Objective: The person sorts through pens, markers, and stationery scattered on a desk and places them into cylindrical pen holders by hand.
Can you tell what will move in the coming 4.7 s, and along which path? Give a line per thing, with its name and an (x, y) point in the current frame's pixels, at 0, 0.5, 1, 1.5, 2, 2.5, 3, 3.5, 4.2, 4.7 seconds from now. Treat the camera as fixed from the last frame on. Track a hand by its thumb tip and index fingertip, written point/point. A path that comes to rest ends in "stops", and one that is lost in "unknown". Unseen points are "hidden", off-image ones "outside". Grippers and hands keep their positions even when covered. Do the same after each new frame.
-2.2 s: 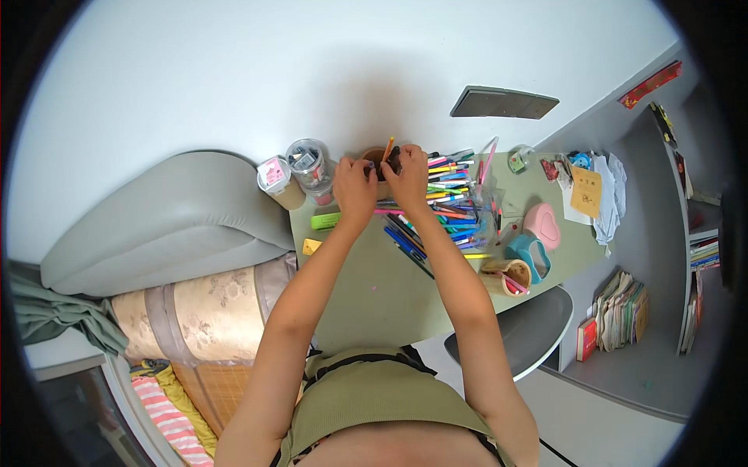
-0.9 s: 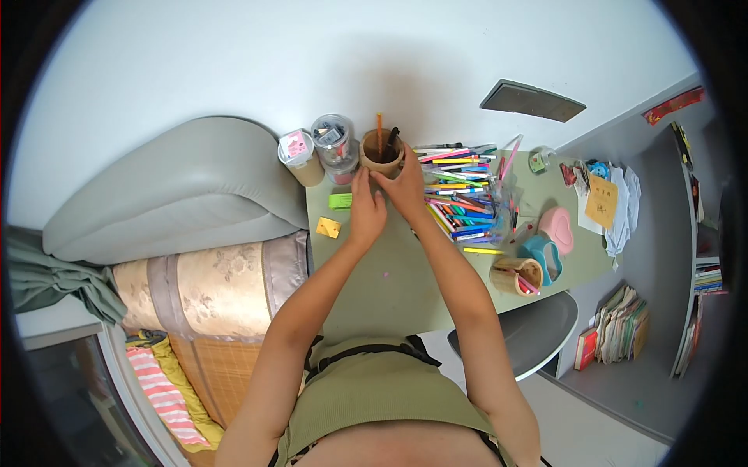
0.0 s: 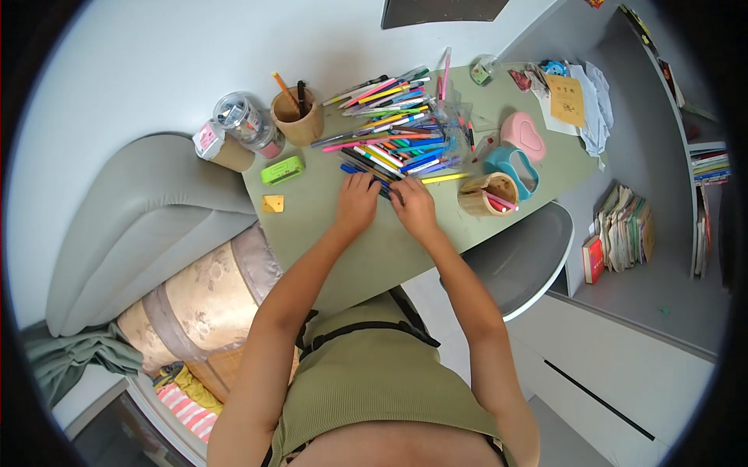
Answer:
blue pen: (361, 177) (342, 185) (325, 186) (326, 182) (327, 181) (326, 176) (310, 137) (288, 113) hidden hidden
dark teal pen: (392, 196) (378, 189) (370, 179) (357, 172) (354, 173) (352, 180) (349, 121) (301, 96) hidden hidden
left hand: (375, 194)/(377, 186) (352, 193)/(353, 183) (328, 189)/(325, 182) (327, 184)/(321, 180) (329, 183)/(322, 180) (328, 178)/(319, 176) (301, 130)/(293, 131) (284, 112)/(273, 110) (354, 171)/(356, 161) (361, 184)/(365, 176)
right hand: (393, 195)/(394, 189) (373, 200)/(374, 190) (375, 185)/(373, 178) (360, 173)/(361, 169) (358, 174)/(357, 168) (351, 185)/(354, 176) (342, 118)/(359, 121) (294, 101)/(301, 91) (377, 144)/(378, 137) (382, 170)/(381, 164)

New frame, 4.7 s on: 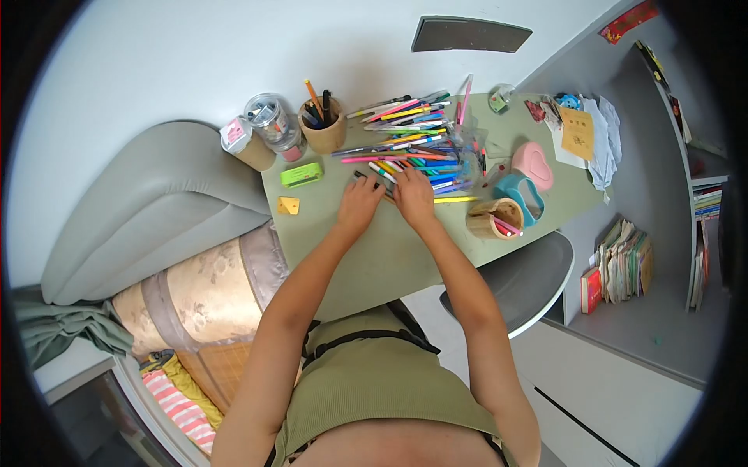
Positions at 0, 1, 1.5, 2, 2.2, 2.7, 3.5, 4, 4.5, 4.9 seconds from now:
slim dark and gold pen: (376, 187) (318, 154) (310, 115) hidden hidden hidden hidden hidden hidden hidden
black and white markers: (394, 179) (384, 114) (335, 105) hidden hidden hidden hidden hidden hidden hidden
pink pen: (366, 159) (366, 159) (366, 159) (366, 159) (376, 158) (376, 164) (294, 115) (308, 114) (312, 96) (306, 111)
black pen with clear cap: hidden (384, 175) (384, 175) (384, 175) (384, 175) (385, 173) (324, 97) (306, 100) hidden hidden
left hand: (376, 197)/(380, 190) (331, 152)/(324, 147) (321, 122)/(310, 116) (360, 166)/(362, 151) (364, 166)/(368, 154) (363, 175)/(363, 168) (309, 117)/(300, 117) (318, 124)/(309, 117) (315, 115)/(306, 102) (311, 118)/(303, 98)
right hand: (397, 185)/(397, 179) (376, 126)/(387, 126) (330, 111)/(340, 101) (377, 145)/(381, 138) (383, 177)/(385, 167) (382, 184)/(387, 172) (344, 100)/(352, 92) (325, 115)/(325, 96) (321, 111)/(325, 101) (324, 109)/(324, 100)

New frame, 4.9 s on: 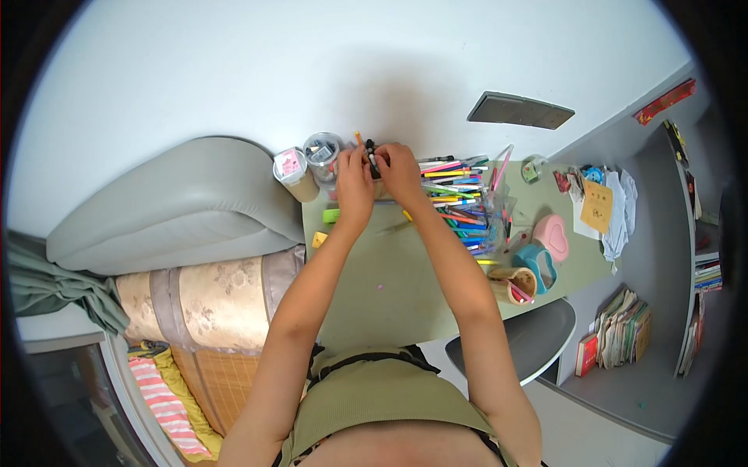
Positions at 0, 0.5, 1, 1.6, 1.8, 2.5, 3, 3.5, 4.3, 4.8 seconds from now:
olive gray pen: (395, 228) (395, 228) (402, 229) (374, 166) (378, 157) hidden hidden hidden hidden hidden
golden yellow marker: (415, 224) (415, 224) (415, 226) (413, 153) (393, 151) (379, 156) hidden hidden hidden hidden
gray pen: hidden (400, 205) (400, 205) (400, 205) hidden hidden hidden (399, 201) (393, 204) (355, 167)
lime green marker: hidden hidden (419, 218) (419, 218) (419, 218) (419, 218) (419, 218) (419, 218) (418, 198) (377, 163)
left hand: (365, 167)/(362, 147) (399, 220)/(401, 212) (390, 234)/(388, 228) (379, 165)/(370, 167) (382, 170)/(373, 162) (378, 178)/(375, 170) (372, 182)/(373, 164) (398, 216)/(406, 202) (395, 205)/(392, 197) (363, 171)/(351, 161)
right hand: (378, 159)/(378, 151) (419, 199)/(421, 192) (415, 231)/(421, 226) (409, 157)/(415, 150) (392, 155)/(397, 146) (385, 163)/(390, 155) (382, 161)/(388, 157) (422, 210)/(424, 205) (416, 202)/(423, 197) (379, 162)/(382, 142)

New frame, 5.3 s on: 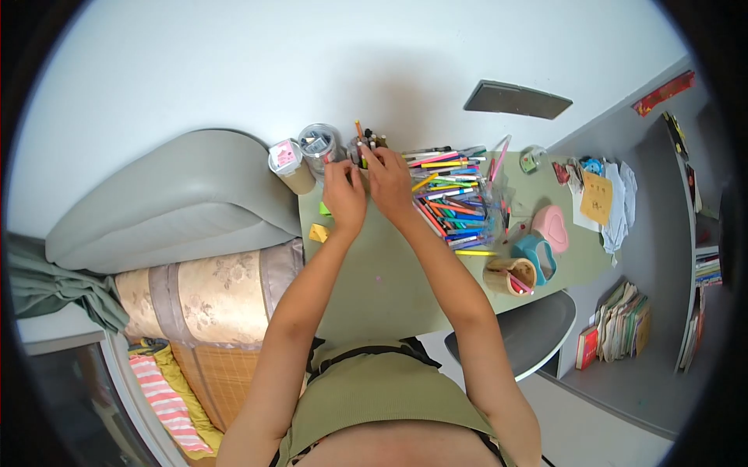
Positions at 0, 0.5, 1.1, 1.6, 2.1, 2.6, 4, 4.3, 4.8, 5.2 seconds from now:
yellow marker: (423, 182) (425, 184) (389, 163) (369, 158) hidden hidden hidden hidden hidden hidden
pale pink marker: hidden (417, 208) (408, 179) (387, 150) (376, 150) hidden hidden hidden hidden hidden
purple marker: hidden hidden hidden hidden hidden hidden (366, 173) (364, 163) (361, 154) hidden
coral marker: hidden hidden hidden hidden hidden hidden (403, 154) (396, 147) (382, 145) (381, 154)
left hand: (357, 169)/(353, 168) (402, 200)/(407, 190) (385, 185)/(379, 175) (373, 163)/(364, 156) (366, 160)/(361, 143) (395, 191)/(401, 176) (366, 177)/(362, 170) (368, 164)/(363, 155) (369, 166)/(368, 158) (387, 186)/(389, 174)
right hand: (371, 169)/(366, 148) (420, 213)/(423, 209) (408, 188)/(412, 179) (387, 152)/(391, 138) (380, 161)/(378, 153) (420, 190)/(419, 178) (409, 151)/(415, 136) (403, 143)/(408, 128) (380, 152)/(380, 140) (405, 176)/(407, 162)

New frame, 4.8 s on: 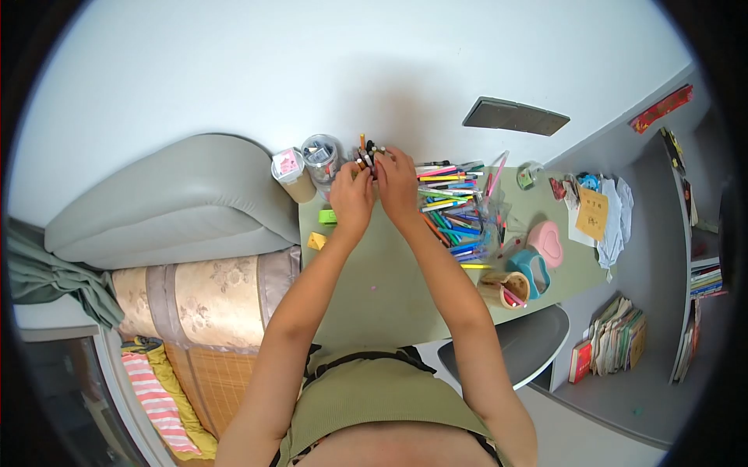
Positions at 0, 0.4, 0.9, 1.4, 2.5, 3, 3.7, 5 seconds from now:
coral marker: hidden (441, 237) (426, 232) (415, 241) (357, 171) (364, 171) hidden hidden
orange marker: hidden hidden (425, 219) (422, 222) (381, 157) (380, 166) (380, 166) hidden
black pen: hidden hidden hidden (421, 222) (389, 159) (403, 159) (393, 190) (371, 161)
left hand: (369, 178)/(369, 170) (386, 198)/(388, 186) (415, 231)/(418, 225) (402, 237)/(405, 234) (369, 178)/(360, 172) (368, 172)/(361, 167) (383, 209)/(388, 190) (369, 180)/(360, 167)
right hand: (380, 164)/(381, 152) (403, 188)/(406, 175) (427, 229)/(430, 224) (423, 225)/(425, 223) (384, 156)/(386, 150) (401, 153)/(407, 143) (397, 170)/(407, 159) (378, 164)/(387, 162)

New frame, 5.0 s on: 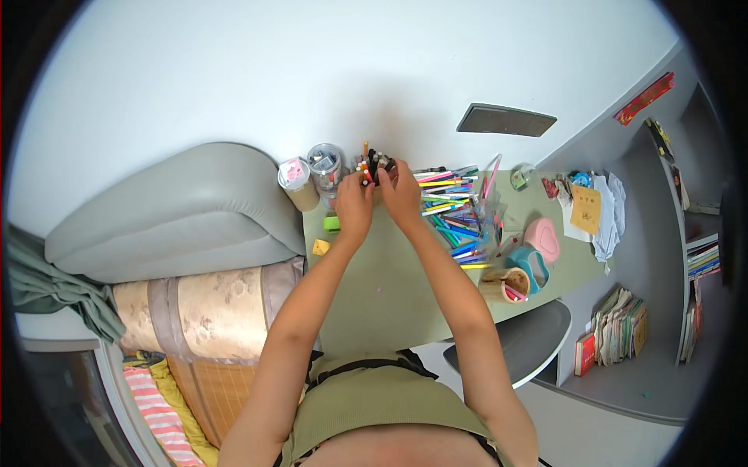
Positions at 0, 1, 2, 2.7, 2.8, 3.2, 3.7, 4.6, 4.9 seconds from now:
dark pen with gray cap: hidden hidden (440, 212) (423, 212) (410, 212) (366, 200) (359, 168) hidden hidden
blue and teal pens: hidden hidden (456, 232) (449, 225) (446, 222) (419, 179) (386, 165) (372, 175) hidden
left hand: (372, 186)/(362, 174) (368, 178)/(367, 162) (445, 222)/(452, 215) (413, 220)/(413, 213) (406, 219)/(405, 214) (375, 191)/(368, 188) (367, 185)/(357, 177) (369, 184)/(366, 166) (362, 184)/(355, 164)
right hand: (380, 170)/(388, 168) (381, 172)/(382, 160) (456, 239)/(457, 222) (445, 229)/(444, 219) (441, 226)/(441, 214) (419, 178)/(424, 165) (382, 167)/(386, 151) (377, 176)/(374, 163) (375, 165)/(368, 147)

